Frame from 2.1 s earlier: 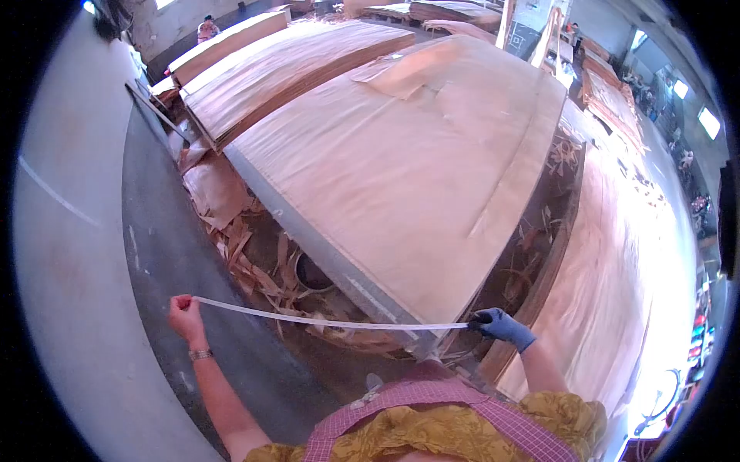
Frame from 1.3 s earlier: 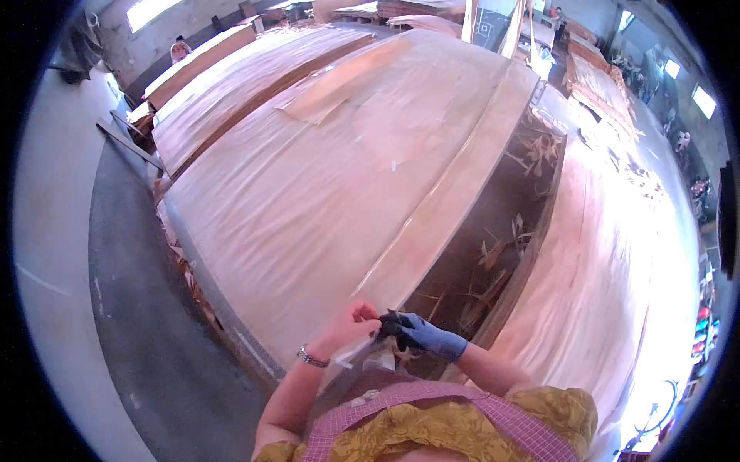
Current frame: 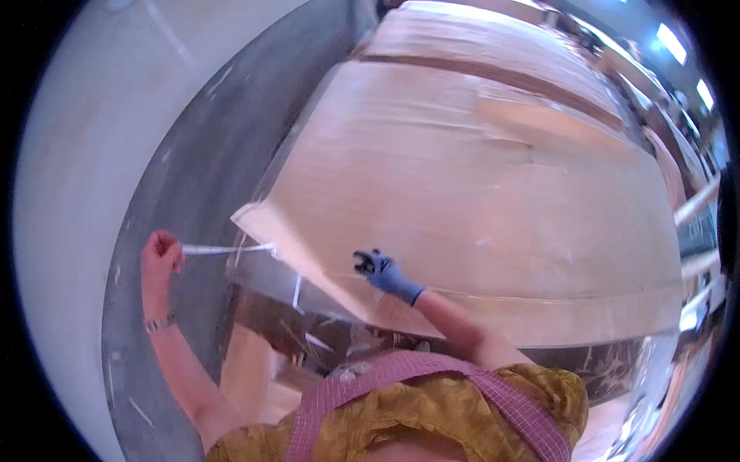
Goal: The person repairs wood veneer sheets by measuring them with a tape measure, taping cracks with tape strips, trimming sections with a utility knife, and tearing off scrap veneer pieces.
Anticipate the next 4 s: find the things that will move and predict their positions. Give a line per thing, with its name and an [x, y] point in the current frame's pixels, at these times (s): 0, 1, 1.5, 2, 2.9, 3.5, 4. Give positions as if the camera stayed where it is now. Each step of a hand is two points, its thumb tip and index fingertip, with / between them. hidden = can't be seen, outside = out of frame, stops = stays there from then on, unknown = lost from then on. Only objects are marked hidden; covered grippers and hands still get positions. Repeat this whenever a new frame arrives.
white paper tape strip: [237, 248] [216, 264] [213, 264] [228, 262] [179, 262] [522, 253] [555, 290]
dark utility knife: [363, 263] [307, 244] [287, 275] [303, 249] [224, 272] [532, 308] [561, 328]
large pale veneer sheet: [462, 208] [366, 207] [337, 209] [347, 203] [470, 242] stops
left hand: [177, 245]/[173, 244] [163, 261]/[161, 261] [164, 257]/[162, 258] [167, 262]/[166, 262] [146, 294]/[135, 272] [531, 184]/[531, 170] [556, 252]/[556, 245]
right hand: [358, 267]/[358, 254] [303, 247]/[309, 230] [285, 283]/[285, 270] [294, 255]/[301, 251] [224, 296]/[214, 254] [518, 307]/[507, 301] [557, 320]/[551, 320]

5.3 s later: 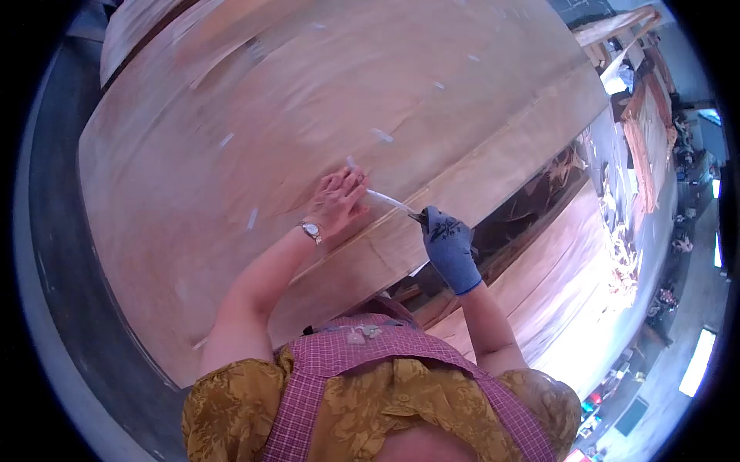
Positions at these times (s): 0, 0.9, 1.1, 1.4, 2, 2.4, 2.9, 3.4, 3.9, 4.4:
white paper tape strip: [391, 201] [325, 210] [332, 219] [352, 204] [351, 208] [367, 232] [412, 257] [423, 278] [424, 289] [369, 231]
dark utility knife: [423, 219] [375, 239] [374, 238] [374, 212] [382, 237] [397, 253] [418, 243] [422, 304] [433, 313] [394, 245]
thin long veneer sliver: [422, 188] [422, 188] [422, 188] [422, 188] [422, 188] [422, 188] [422, 188] [393, 216] [387, 221] [359, 124]
left hand: [364, 208]/[366, 180] [287, 209]/[283, 186] [315, 227]/[316, 202] [324, 236]/[320, 206] [331, 218]/[338, 195] [352, 223]/[348, 202] [361, 224]/[352, 202] [357, 251]/[355, 242] [353, 243]/[353, 237] [339, 237]/[343, 219]
right hand: [427, 219]/[430, 219] [351, 227]/[348, 229] [350, 228]/[348, 233] [361, 214]/[365, 212] [363, 219]/[360, 224] [382, 253]/[381, 255] [419, 245]/[424, 245] [420, 308]/[417, 302] [431, 315]/[430, 309] [378, 244]/[373, 244]

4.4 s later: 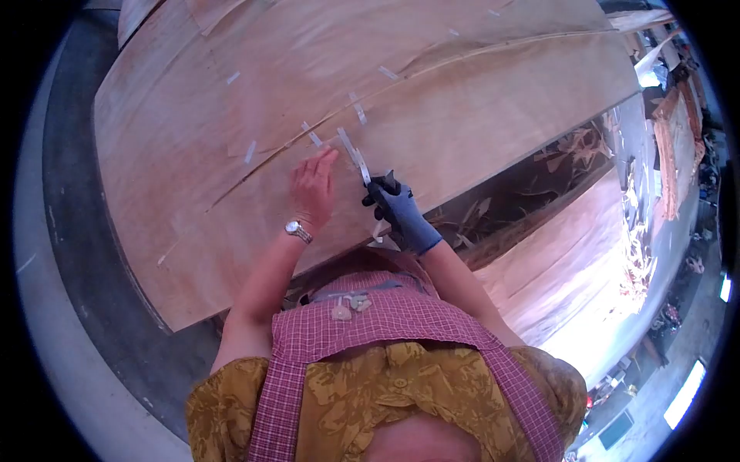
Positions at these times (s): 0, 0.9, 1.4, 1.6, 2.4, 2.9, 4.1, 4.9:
white paper tape strip: [363, 170] [380, 203] [326, 284] [256, 316] [113, 353] [121, 304] [82, 161] [105, 70]
dark utility knife: [390, 187] [397, 224] [348, 296] [271, 314] [112, 342] [125, 256] [82, 144] [102, 57]
left hand: [329, 172]/[334, 152] [360, 214]/[381, 199] [321, 221]/[338, 198] [232, 257]/[217, 235] [97, 296]/[95, 294] [96, 252]/[98, 250] [83, 114]/[88, 113] [115, 36]/[117, 40]
right hand: [372, 184]/[368, 184] [395, 226]/[400, 218] [347, 302]/[337, 292] [271, 322]/[262, 313] [112, 352]/[115, 342] [122, 254]/[125, 253] [81, 144]/[84, 143] [100, 60]/[102, 61]

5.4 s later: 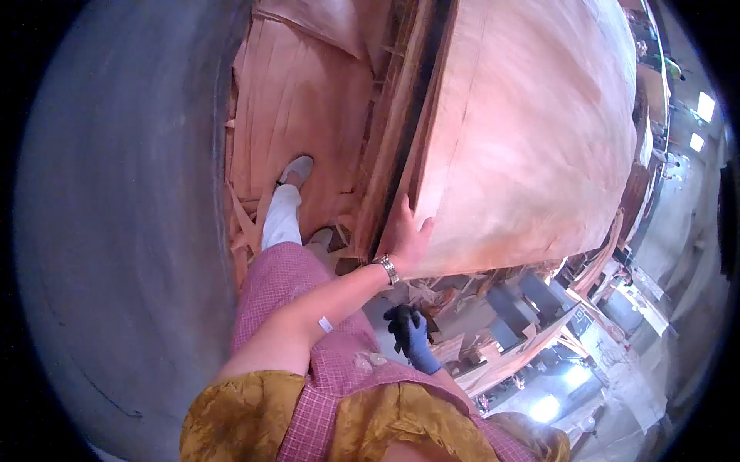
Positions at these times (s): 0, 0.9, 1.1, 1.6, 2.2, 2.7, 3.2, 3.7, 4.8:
white paper tape strip: [326, 325] [379, 245] [388, 217] [363, 221] [344, 223] [320, 253] [327, 324] [382, 317] [523, 343]
dark utility knife: [404, 321] [409, 313] [404, 307] [395, 304] [388, 303] [385, 311] [372, 332] [405, 378] [473, 393]
large pinkish veneer sheet: [532, 133] [560, 170] [557, 158] [551, 150] [548, 145] [512, 190] [533, 194] [582, 356] [582, 356]
left hand: [432, 220]/[407, 197] [475, 141]/[458, 138] [477, 122]/[463, 124] [452, 115]/[442, 117] [439, 117]/[433, 121] [440, 156]/[427, 158] [421, 251]/[442, 228] [451, 288]/[463, 265] [496, 364]/[496, 359]
right hand: [402, 309]/[391, 315] [406, 309]/[401, 306] [402, 304]/[397, 300] [392, 301]/[387, 296] [386, 300]/[380, 296] [382, 309]/[377, 305] [369, 330]/[368, 326] [409, 378]/[404, 372] [479, 391]/[473, 390]

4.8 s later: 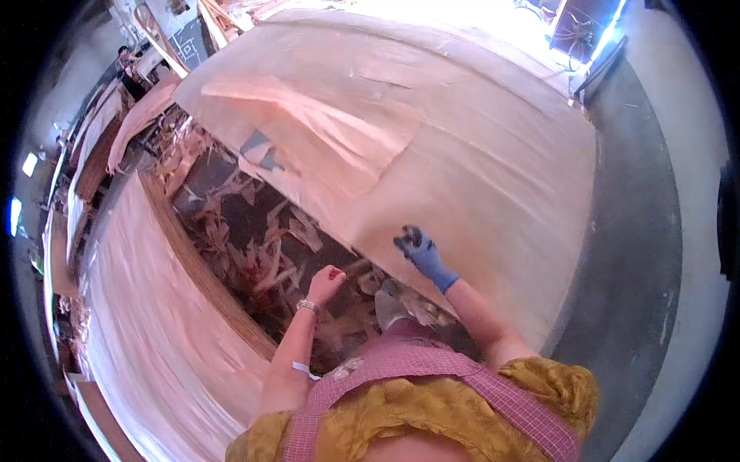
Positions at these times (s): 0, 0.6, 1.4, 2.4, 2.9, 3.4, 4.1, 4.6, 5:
white paper tape strip: [304, 370] [250, 246] [246, 170] [198, 189] [195, 192] [204, 196] [213, 209] [207, 174] [199, 163]
dark utility knife: [410, 237] [385, 138] [405, 37] [381, 159] [379, 164] [382, 175] [365, 163] [327, 142] [251, 112]
peach veneer patch piece: [324, 127] [308, 117] [317, 90] [290, 123] [289, 125] [286, 136] [283, 136] [275, 130] [270, 131]
left hand: [344, 276]/[340, 276] [296, 159]/[300, 164] [276, 97]/[279, 103] [247, 130]/[247, 134] [243, 131]/[242, 138] [241, 134]/[237, 141] [237, 139]/[233, 145] [253, 121]/[251, 108] [239, 112]/[239, 102]
right hand: [397, 239]/[405, 229] [380, 127]/[383, 135] [396, 37]/[398, 42] [373, 155]/[377, 160] [369, 163]/[373, 168] [369, 173]/[377, 178] [352, 162]/[367, 162] [316, 146]/[327, 143] [248, 114]/[253, 114]

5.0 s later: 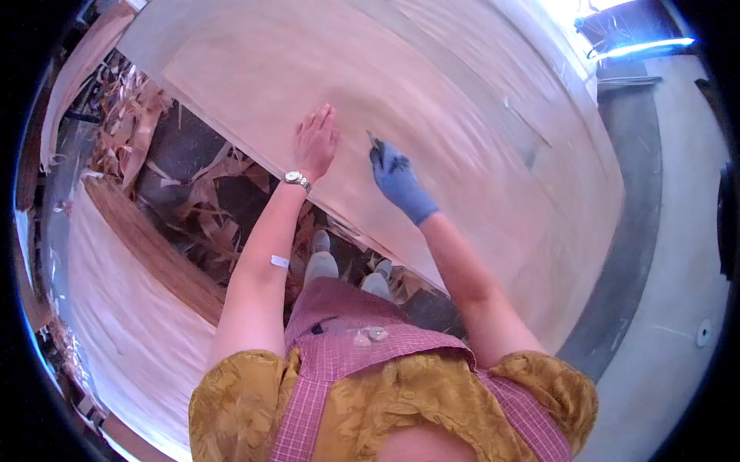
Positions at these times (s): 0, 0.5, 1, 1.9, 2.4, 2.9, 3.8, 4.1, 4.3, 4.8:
white paper tape strip: [280, 262] [277, 252] [271, 247] [316, 226] [342, 229] [460, 235] [467, 250] [455, 257] [474, 328] [457, 365]
dark utility knife: [375, 146] [342, 132] [352, 245] [405, 97] [511, 142] [533, 171] [536, 243] [527, 275] [540, 276] [537, 258]
left hand: [336, 133]/[335, 108] [330, 127]/[334, 105] [345, 132]/[336, 103] [375, 123]/[381, 73] [393, 135]/[400, 86] [508, 170]/[510, 137] [542, 228]/[550, 214] [540, 228]/[547, 211] [545, 229]/[553, 207] [501, 279]/[517, 251]
right hand: [374, 155]/[379, 150] [345, 148]/[353, 139] [353, 254]/[357, 241] [403, 106]/[395, 99] [511, 147]/[507, 141] [531, 173]/[529, 167] [535, 251]/[538, 247] [527, 282]/[529, 279] [541, 280]/[540, 276] [538, 262]/[536, 259]

